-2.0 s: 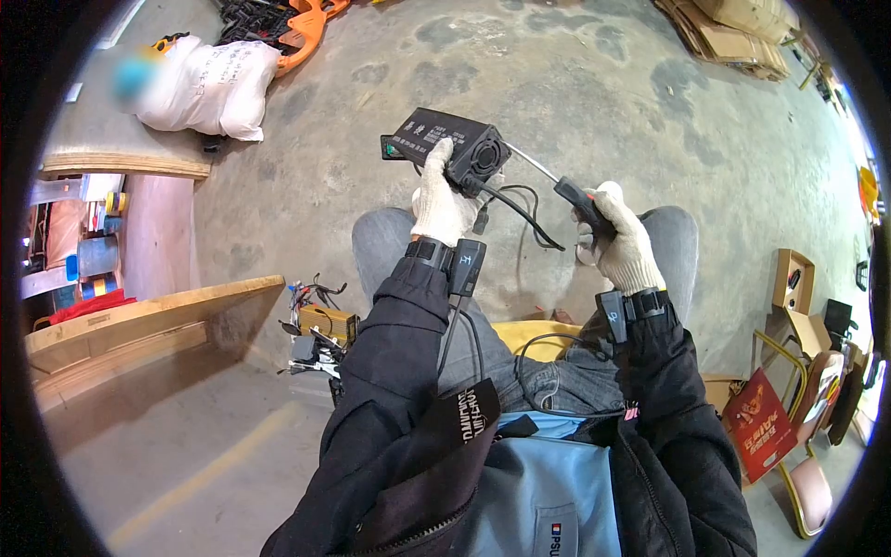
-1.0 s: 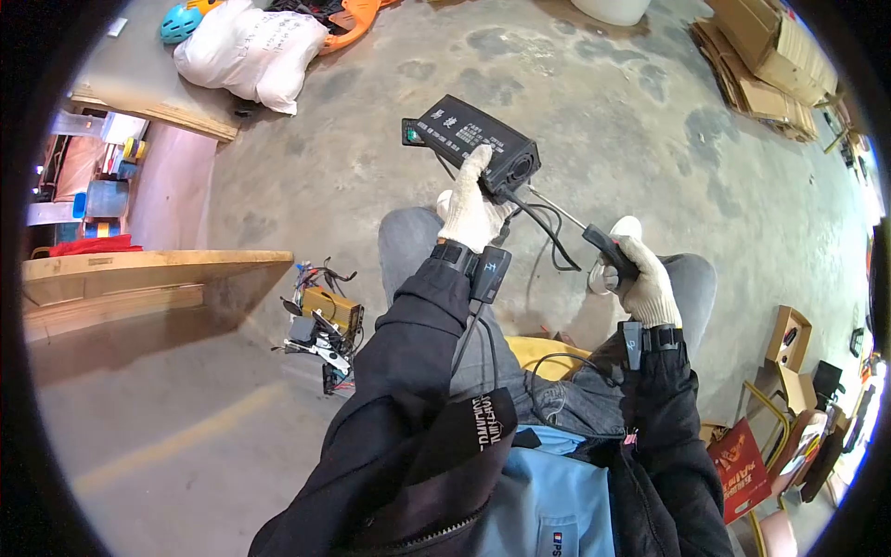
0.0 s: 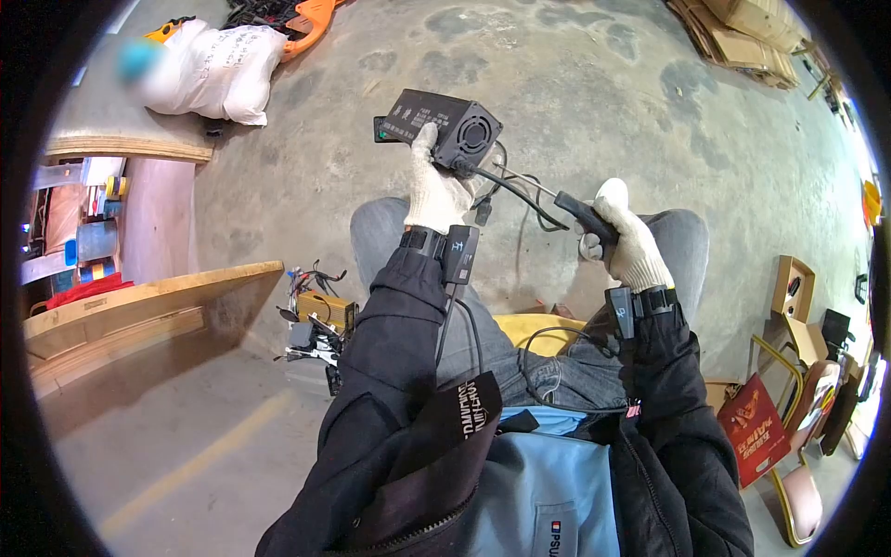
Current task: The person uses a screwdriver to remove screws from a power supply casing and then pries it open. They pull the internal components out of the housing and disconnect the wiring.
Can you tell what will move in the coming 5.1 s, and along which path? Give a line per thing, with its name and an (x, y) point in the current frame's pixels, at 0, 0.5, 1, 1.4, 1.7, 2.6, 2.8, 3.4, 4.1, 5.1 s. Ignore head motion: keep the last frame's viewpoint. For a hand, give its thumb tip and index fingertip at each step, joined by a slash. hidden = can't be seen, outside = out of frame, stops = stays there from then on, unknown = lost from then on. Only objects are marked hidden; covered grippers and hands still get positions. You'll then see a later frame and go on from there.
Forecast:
black power supply: (440, 127) (444, 127) (450, 125) (451, 126) (457, 129) (505, 122) (508, 118) (511, 117) (487, 114) (475, 112)
screwdriver with black and red handle: (564, 201) (564, 198) (561, 198) (585, 184) (597, 183) (582, 169) (584, 167) (585, 169) (590, 167) (593, 177)
left hand: (432, 123)/(454, 118) (434, 123)/(458, 120) (442, 125)/(457, 123) (446, 127)/(462, 124) (453, 129)/(468, 130) (526, 153)/(527, 145) (529, 151)/(526, 138) (529, 146)/(526, 137) (502, 131)/(509, 131) (487, 125)/(495, 125)
right hand: (602, 199)/(585, 208) (601, 198)/(587, 206) (596, 202)/(583, 205) (612, 193)/(597, 198) (611, 190)/(601, 193) (563, 154)/(553, 164) (558, 155)/(551, 165) (557, 158)/(555, 166) (562, 173)/(564, 153) (587, 166)/(568, 154)

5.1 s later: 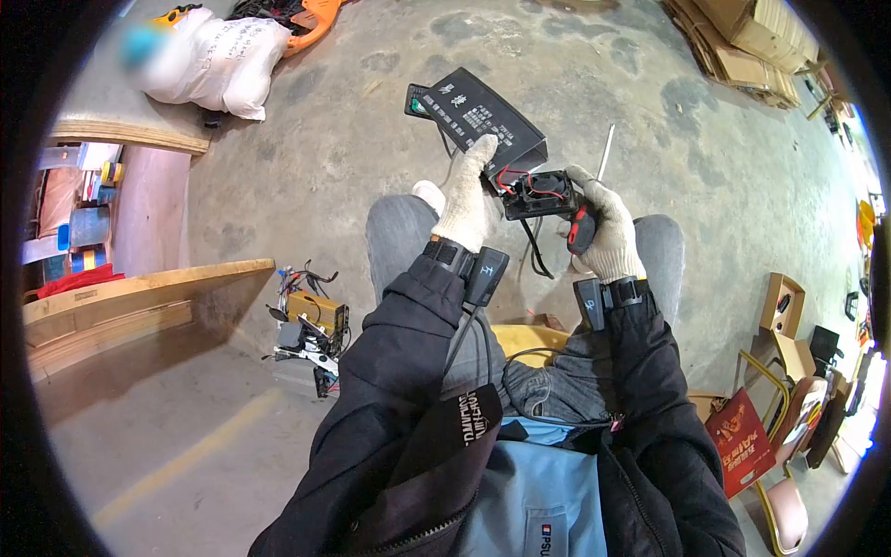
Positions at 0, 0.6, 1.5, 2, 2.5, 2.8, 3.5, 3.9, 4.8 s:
black power supply: (482, 124) (492, 123) (507, 122) (501, 122) (493, 121) (489, 120) (482, 127) (487, 128) (490, 124)
screwdriver with black and red handle: (594, 195) (580, 203) (562, 236) (561, 239) (567, 233) (575, 214) (609, 194) (565, 197) (562, 190)
left hand: (495, 139)/(501, 138) (501, 141)/(505, 141) (509, 147)/(522, 149) (504, 144)/(518, 146) (503, 141)/(511, 141) (500, 141)/(503, 139) (490, 136)/(499, 133) (492, 136)/(504, 136) (495, 141)/(505, 144)
right hand: (589, 184)/(570, 171) (579, 178)/(560, 186) (567, 181)/(545, 196) (572, 185)/(527, 211) (589, 183)/(537, 192) (553, 202)/(553, 181) (579, 189)/(587, 185) (525, 213)/(583, 155) (520, 196)/(583, 166)

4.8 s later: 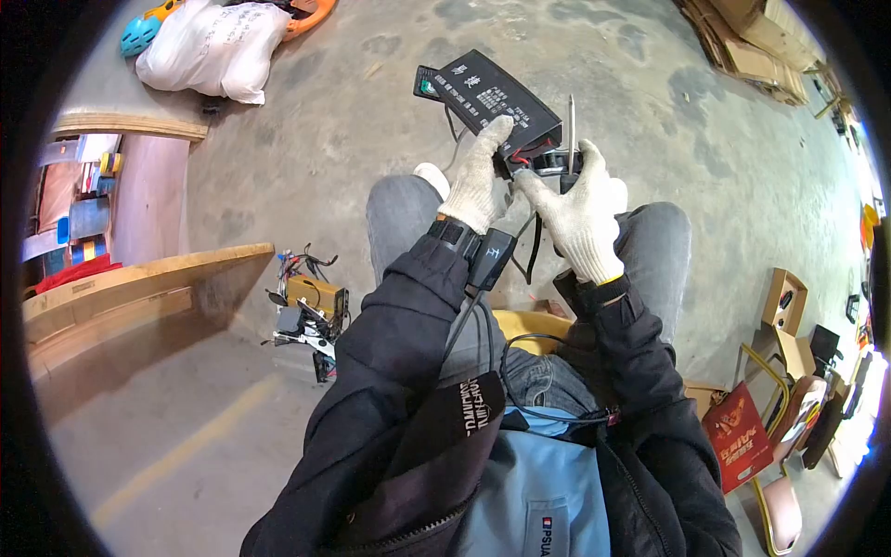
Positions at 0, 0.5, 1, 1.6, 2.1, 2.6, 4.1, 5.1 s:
black power supply: (496, 104) (498, 101) (505, 103) (502, 105) (500, 106) (500, 106) (511, 128) (520, 132)
screwdriver with black and red handle: (569, 174) (569, 220) (565, 226) (581, 181) (593, 179) (572, 175) (613, 211) (581, 194)
right hand: (527, 179)/(591, 150) (568, 151)/(547, 176) (572, 146)/(540, 178) (546, 170)/(563, 167) (563, 177)/(575, 166) (532, 170)/(565, 162) (612, 163)/(586, 168) (543, 162)/(570, 197)

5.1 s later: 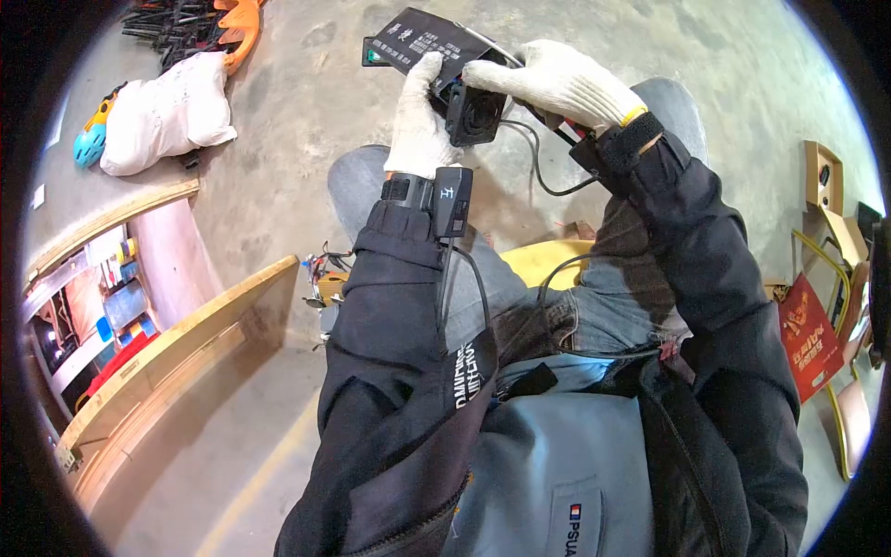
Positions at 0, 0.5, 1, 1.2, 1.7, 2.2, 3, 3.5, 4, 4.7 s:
black power supply: (439, 57) (431, 53) (416, 45) (416, 42) (426, 48) (423, 47) stops
right hand: (471, 77)/(530, 104) (481, 73)/(525, 111) (474, 77)/(514, 114) (485, 71)/(502, 103) (507, 57)/(502, 72) (502, 55)/(502, 78) (506, 51)/(504, 72) (503, 52)/(505, 70) (501, 57)/(506, 82) (496, 51)/(508, 78)

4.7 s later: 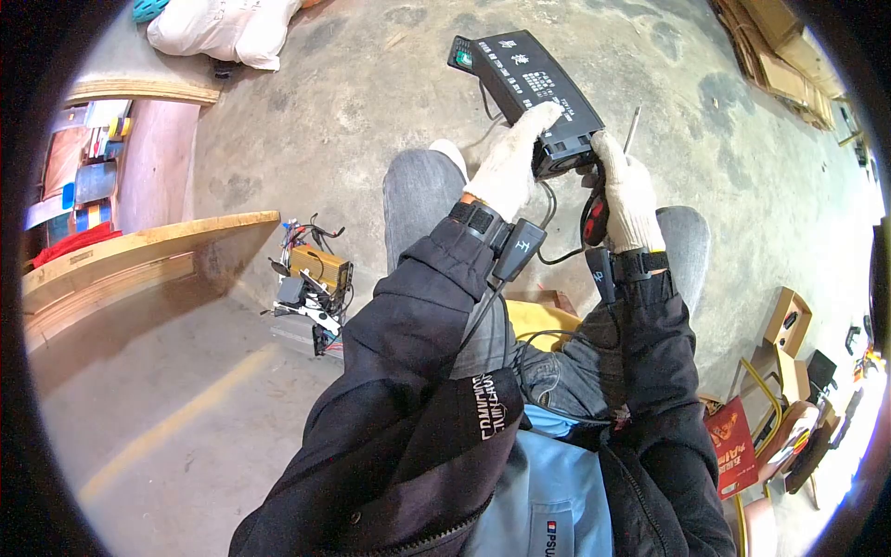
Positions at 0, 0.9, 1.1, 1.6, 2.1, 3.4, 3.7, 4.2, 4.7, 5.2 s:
black power supply: (536, 93) (540, 94) (539, 93) (541, 88) (553, 98) (546, 114) (545, 117) (547, 105) (579, 129) (605, 165)
screwdriver with black and red handle: (607, 187) (610, 177) (607, 170) (601, 160) (631, 181) (623, 178) (602, 169) (611, 171) (649, 187) (642, 209)
left hand: (551, 109)/(559, 109) (550, 110)/(557, 114) (552, 104)/(559, 112) (559, 113)/(561, 116) (550, 110)/(562, 116) (540, 111)/(558, 117) (541, 108)/(557, 113) (552, 120)/(567, 124) (578, 181)/(580, 146) (585, 211)/(591, 175)
right hand: (597, 138)/(588, 161) (579, 152)/(601, 144) (565, 174)/(616, 135) (557, 164)/(604, 136) (599, 161)/(604, 135) (585, 163)/(611, 134) (561, 179)/(596, 140) (576, 174)/(597, 148) (636, 143)/(622, 145) (622, 165)/(611, 152)

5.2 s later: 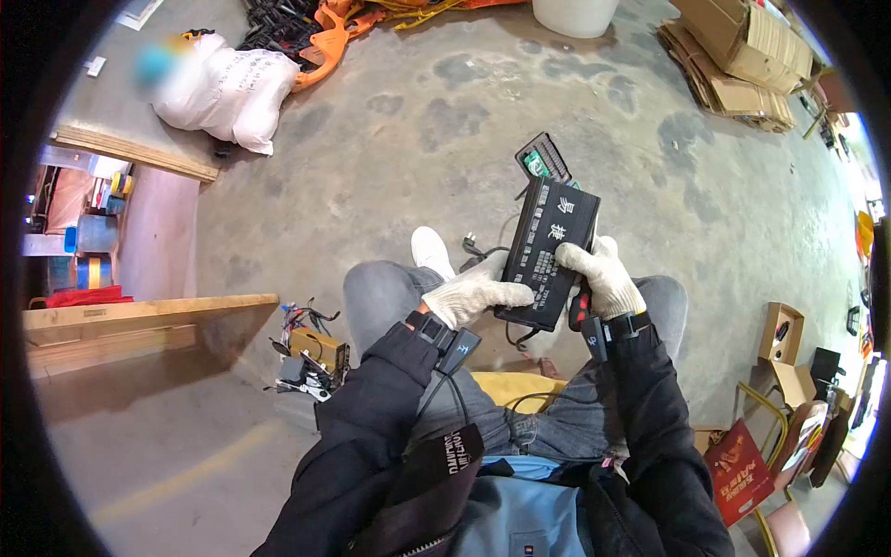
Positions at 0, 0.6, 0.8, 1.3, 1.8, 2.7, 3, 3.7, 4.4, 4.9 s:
black power supply: (548, 252) (550, 214) (549, 218) (544, 216) (542, 219) (533, 217) (541, 213) stops
screwdriver with black and red handle: (583, 285) (568, 267) (562, 269) (560, 272) (558, 272) (541, 272) stops
left hand: (532, 296)/(542, 259) (502, 241)/(512, 234) (480, 212)/(518, 221) (443, 203)/(510, 216) (417, 211)/(443, 219) (437, 203)/(466, 207) (430, 196)/(460, 201) (442, 192)/(477, 199) (459, 207)/(490, 204) (438, 206)/(480, 205)
right hand: (561, 251)/(553, 239) (564, 218)/(566, 204) (555, 224)/(555, 207) (561, 216)/(557, 217) (560, 216)/(556, 220) (550, 211)/(544, 224) (562, 207)/(555, 217) (553, 216)/(547, 221) (551, 216)/(548, 221) (555, 211)/(548, 209)

